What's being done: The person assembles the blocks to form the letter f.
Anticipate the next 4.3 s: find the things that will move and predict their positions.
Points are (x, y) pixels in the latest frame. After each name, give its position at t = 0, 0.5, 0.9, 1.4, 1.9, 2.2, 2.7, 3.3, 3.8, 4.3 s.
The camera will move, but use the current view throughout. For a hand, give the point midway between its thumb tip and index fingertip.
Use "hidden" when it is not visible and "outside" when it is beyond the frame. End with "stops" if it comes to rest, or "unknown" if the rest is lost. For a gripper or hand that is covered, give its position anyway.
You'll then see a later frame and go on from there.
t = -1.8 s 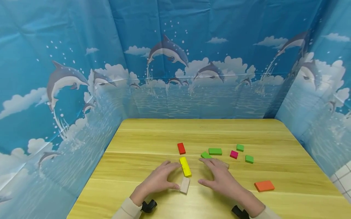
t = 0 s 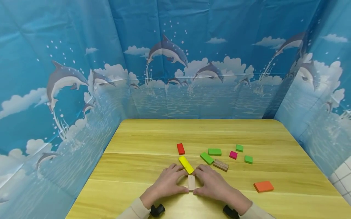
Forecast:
left hand: (195, 183) (198, 183) (198, 184) (193, 174) (192, 164) (194, 163) (196, 163) (196, 162) (197, 163) (198, 166)

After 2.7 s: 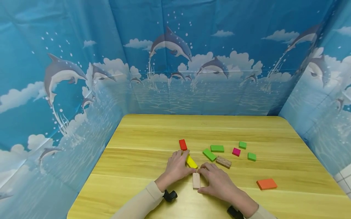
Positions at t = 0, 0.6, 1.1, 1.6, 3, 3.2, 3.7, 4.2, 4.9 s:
left hand: (198, 160) (198, 159) (199, 160) (200, 163) (200, 165) (200, 166) (199, 169) (200, 174) (200, 175)
right hand: (203, 182) (202, 181) (202, 182) (201, 184) (201, 186) (201, 186) (210, 171) (221, 160) (223, 163)

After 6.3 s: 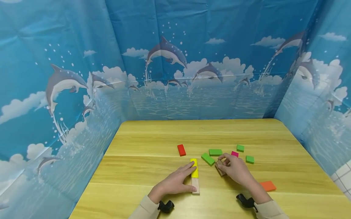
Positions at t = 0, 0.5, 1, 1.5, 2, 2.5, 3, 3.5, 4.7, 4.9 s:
brown wooden block: (220, 168) (219, 166) (215, 162) (210, 157) (203, 154) (199, 153) (195, 150) (193, 150) (191, 153) (191, 153)
right hand: (223, 163) (221, 161) (217, 158) (213, 153) (207, 150) (203, 149) (200, 147) (198, 146) (196, 150) (196, 150)

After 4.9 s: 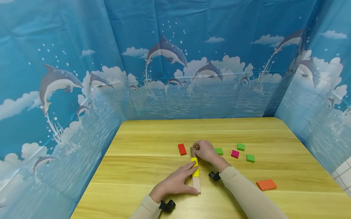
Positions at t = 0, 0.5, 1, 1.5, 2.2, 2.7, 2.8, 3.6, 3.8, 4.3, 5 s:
left hand: (203, 178) (204, 177) (200, 171) (193, 162) (187, 149) (186, 150) (186, 151) (188, 153) (187, 153) (188, 150) (190, 150)
right hand: (198, 150) (198, 148) (200, 149) (201, 157) (200, 168) stops

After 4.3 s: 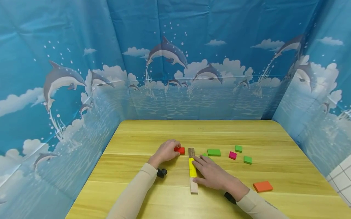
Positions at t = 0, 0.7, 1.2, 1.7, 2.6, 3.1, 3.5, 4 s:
left hand: (186, 151) (188, 152) (189, 152) (190, 152) (194, 156) (198, 163) (200, 165) unknown

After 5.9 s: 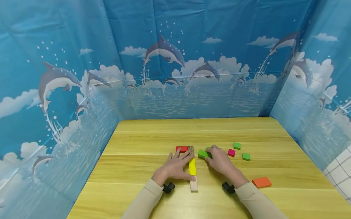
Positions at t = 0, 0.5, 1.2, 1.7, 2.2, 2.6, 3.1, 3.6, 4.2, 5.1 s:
green rectangular block: (204, 155) (201, 151) stops
right hand: (210, 154) (208, 150) (206, 148) (205, 149) (205, 149) (206, 145) (211, 141) (216, 141) (216, 146) (215, 146)

